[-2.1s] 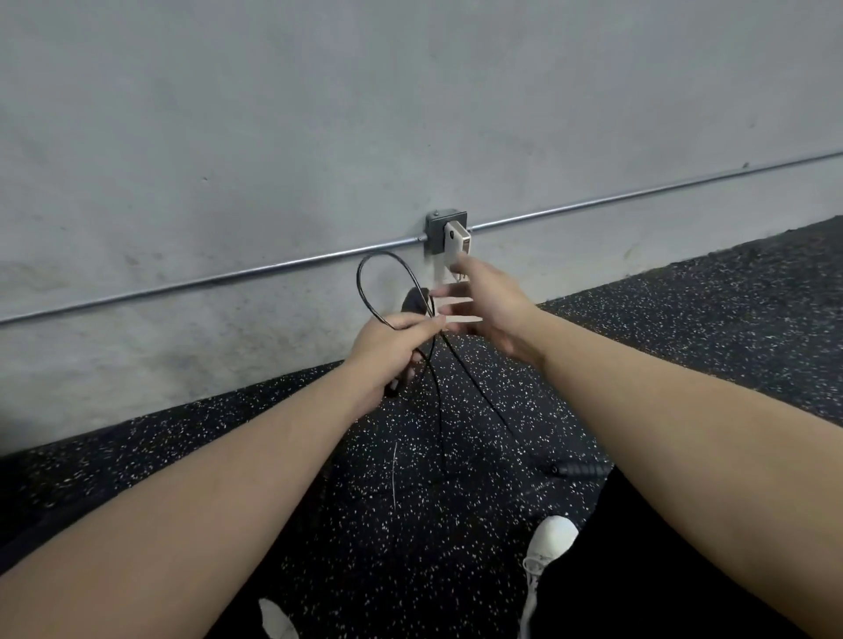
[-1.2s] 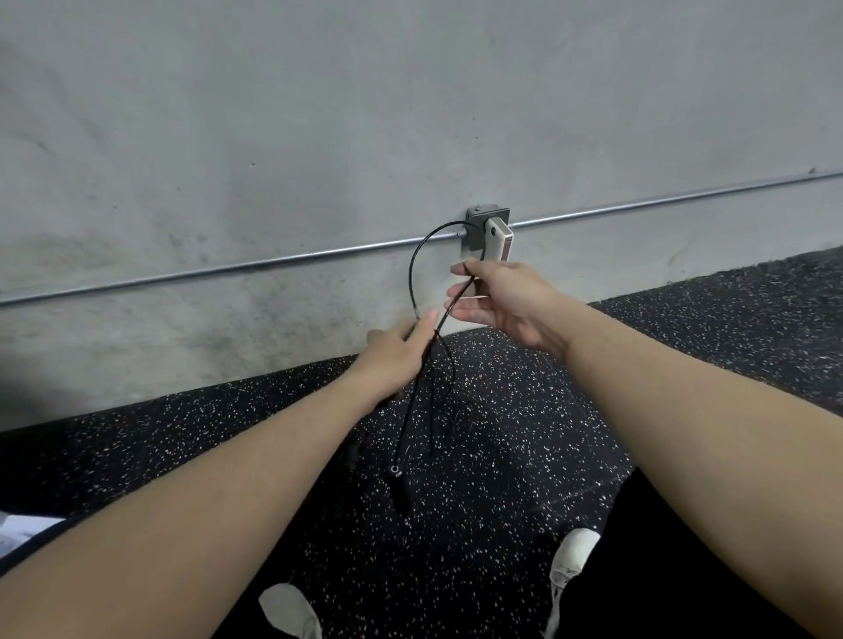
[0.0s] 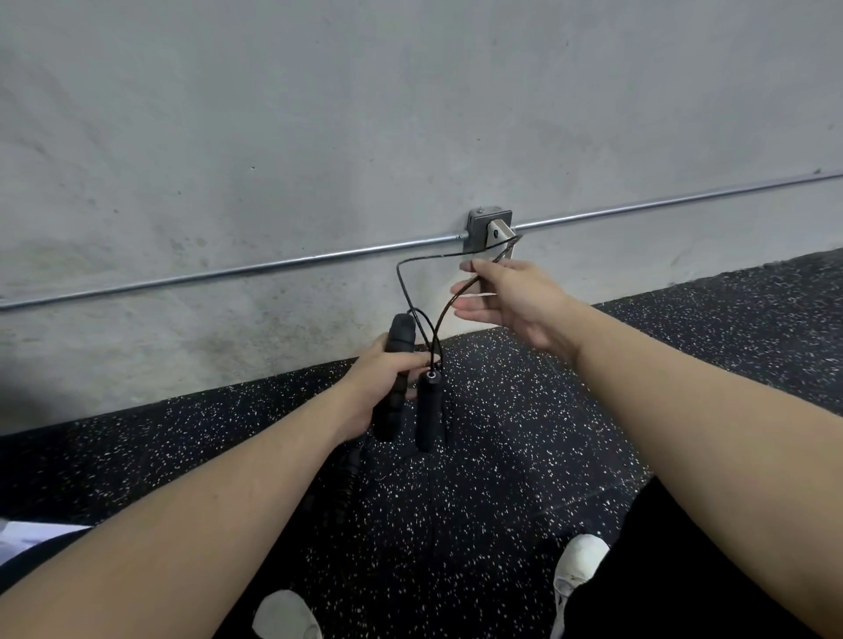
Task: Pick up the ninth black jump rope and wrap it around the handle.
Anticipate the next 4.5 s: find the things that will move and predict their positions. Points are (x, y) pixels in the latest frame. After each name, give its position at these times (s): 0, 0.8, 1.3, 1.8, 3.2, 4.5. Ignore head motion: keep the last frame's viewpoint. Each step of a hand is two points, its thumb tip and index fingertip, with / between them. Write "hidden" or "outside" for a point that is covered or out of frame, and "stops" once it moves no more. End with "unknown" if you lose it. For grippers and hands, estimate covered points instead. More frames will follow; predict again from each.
black jump rope with foam handles: (406, 375) (428, 365) (423, 351) (415, 352) (396, 298) (481, 345)
left hand: (435, 356)/(418, 341) (441, 330)/(417, 312) (433, 305)/(422, 302) (429, 320)/(454, 327) (393, 291)/(401, 297) (465, 387)/(476, 376)
right hand: (471, 263)/(459, 270) (457, 266)/(437, 319) (433, 326)/(432, 315) (439, 296)/(468, 304) (438, 314)/(418, 300) (508, 351)/(528, 356)

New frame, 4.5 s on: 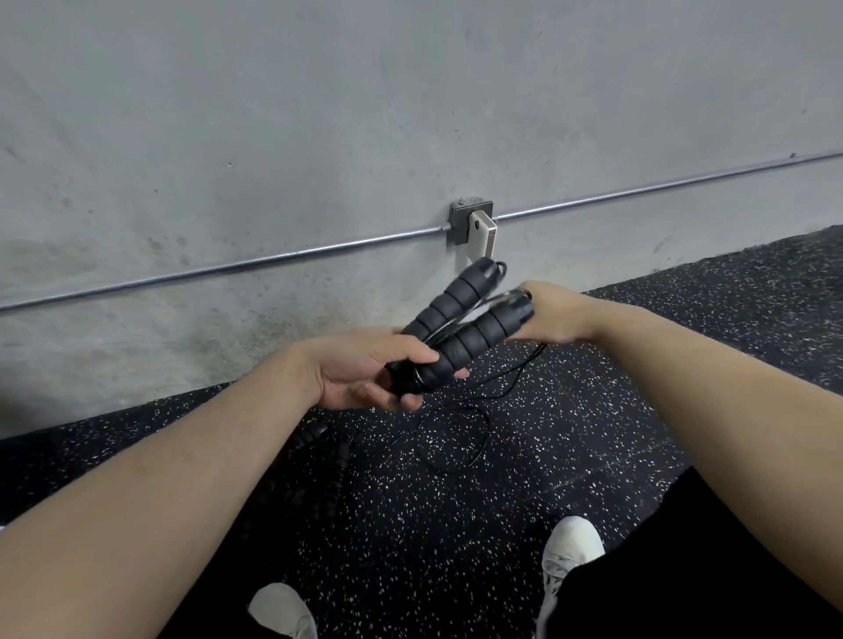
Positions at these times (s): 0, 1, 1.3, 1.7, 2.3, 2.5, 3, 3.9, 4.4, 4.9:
black jump rope with foam handles: (458, 332) (405, 344) (400, 301) (396, 257) (437, 271) (474, 337) (462, 394) (418, 265) (446, 309) (448, 386)
left hand: (441, 372)/(454, 363) (412, 350)/(403, 349) (407, 322)/(419, 319) (400, 301)/(417, 287) (402, 310)/(435, 300) (425, 356)/(461, 347) (428, 378)/(465, 332) (392, 302)/(408, 282) (396, 327)/(428, 323) (420, 372)/(448, 333)
right hand: (486, 337)/(505, 342) (401, 317)/(422, 342) (414, 306)/(437, 322) (431, 308)/(443, 317) (442, 333)/(442, 347) (470, 351)/(478, 350) (453, 334)/(479, 337) (437, 304)/(439, 313) (461, 343)/(472, 358) (451, 338)/(469, 351)

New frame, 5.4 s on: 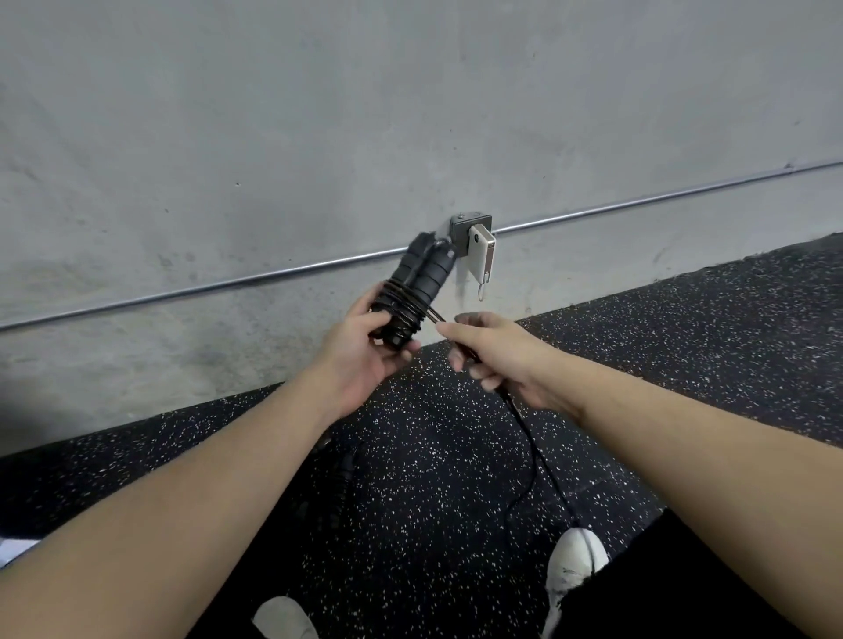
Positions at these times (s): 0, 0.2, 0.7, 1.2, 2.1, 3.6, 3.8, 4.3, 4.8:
black jump rope with foam handles: (414, 290) (420, 286) (409, 304) (436, 354) (419, 345) (439, 381) (443, 392) (416, 360) (420, 342)
left hand: (392, 321)/(398, 283) (391, 320)/(410, 289) (391, 294)/(398, 313) (420, 342)/(439, 334) (418, 341)/(429, 324) (440, 371)/(448, 362) (452, 396)/(452, 374) (425, 334)/(424, 329) (418, 298)/(433, 337)
right hand: (438, 324)/(447, 318) (438, 324)/(427, 301) (434, 334)/(428, 342) (481, 354)/(481, 364) (428, 324)/(413, 323) (475, 359)/(487, 364) (448, 359)/(473, 369) (437, 329)/(440, 329) (448, 346)/(459, 351)

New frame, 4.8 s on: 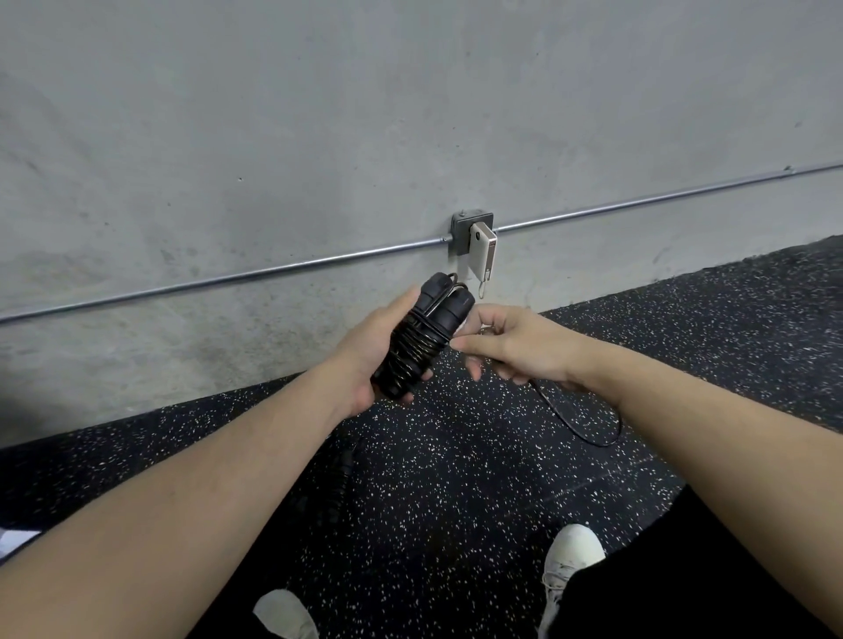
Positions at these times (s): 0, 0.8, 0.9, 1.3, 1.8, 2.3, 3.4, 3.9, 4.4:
black jump rope with foam handles: (423, 337) (449, 369) (452, 404) (439, 386) (429, 360) (434, 346) (436, 324) (431, 316) (437, 320)
left hand: (421, 294)/(435, 332) (459, 359)/(455, 337) (471, 395)/(461, 359) (467, 369)/(453, 352) (443, 330)/(432, 338) (452, 307)/(450, 331) (429, 288)/(423, 303) (426, 291)/(415, 301) (440, 291)/(425, 301)
right hand: (450, 341)/(461, 346) (484, 353)/(502, 369) (472, 360)/(494, 375) (447, 341)/(472, 363) (451, 318)/(456, 324) (467, 325)/(460, 329) (458, 263)/(453, 249) (451, 288)/(447, 272) (454, 289)/(441, 269)

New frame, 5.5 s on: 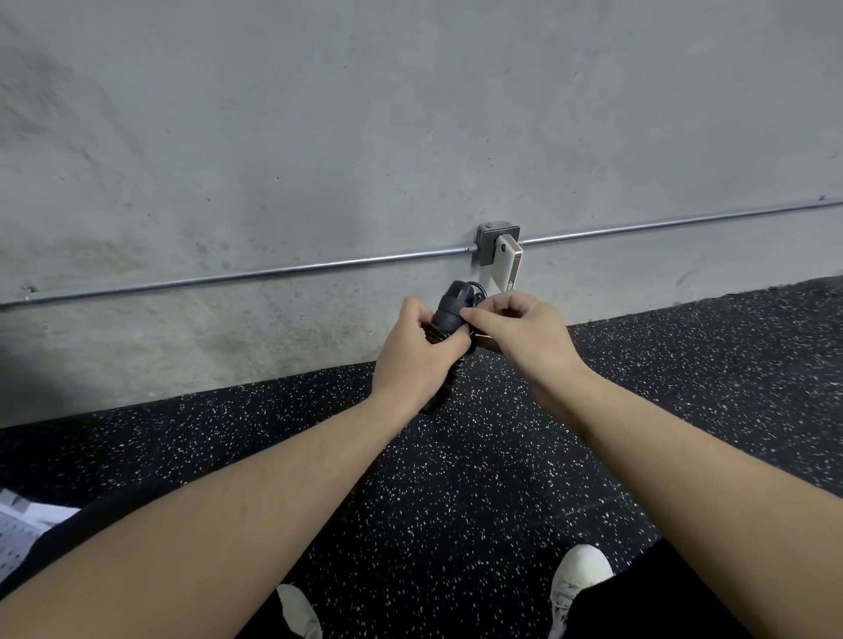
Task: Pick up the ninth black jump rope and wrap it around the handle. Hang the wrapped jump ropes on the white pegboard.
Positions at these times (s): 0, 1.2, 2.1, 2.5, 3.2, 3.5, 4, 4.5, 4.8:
black jump rope with foam handles: (450, 340) (326, 361) (321, 467) (303, 474) stops
wrapped black jump rope: hidden hidden (167, 502) (167, 502) (166, 506) (210, 475) (169, 464) outside outside
left hand: (470, 324)/(440, 324) (311, 306)/(349, 335) (213, 469)/(223, 480) (167, 477)/(174, 485) (157, 487)/(160, 481) (209, 481)/(199, 476) (165, 452)/(151, 464) outside outside
right hand: (458, 312)/(469, 317) (351, 326)/(357, 313) (312, 476)/(336, 446) (291, 449)/(304, 434) (229, 460)/(218, 454) (231, 461)/(207, 457) (162, 441)/(162, 440) outside outside

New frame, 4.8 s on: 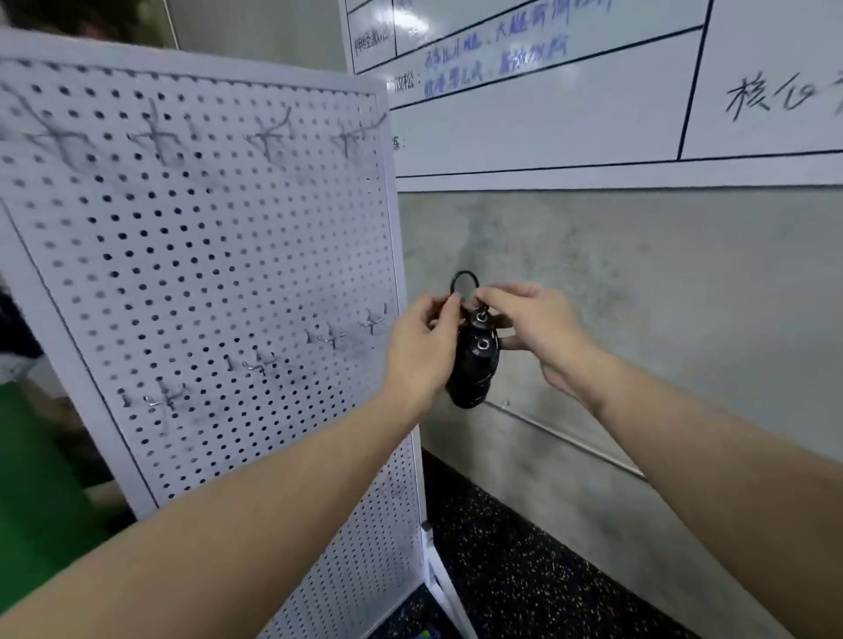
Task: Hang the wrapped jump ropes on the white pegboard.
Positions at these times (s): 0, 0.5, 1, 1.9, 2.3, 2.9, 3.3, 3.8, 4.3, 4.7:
wrapped black jump rope: (474, 358) (414, 199) (388, 206) hidden hidden (380, 221) stops
wrapped black jump rope: outside outside outside outside outside (510, 492) (479, 424) (395, 225) (332, 226) (291, 224)
left hand: (455, 295)/(468, 303) (377, 124)/(393, 131) (380, 211)/(366, 177) outside outside (507, 485)/(478, 448) (463, 360)/(462, 353) (349, 156)/(340, 151) (276, 162)/(267, 152) (378, 329)/(339, 294)
right hand: (476, 292)/(472, 293) (407, 119)/(410, 117) (442, 185)/(437, 188) (535, 638)/(523, 637) outside (512, 476)/(521, 455) (472, 374)/(492, 352) (377, 149)/(366, 139) (308, 165)/(292, 156) (396, 301)/(382, 276)

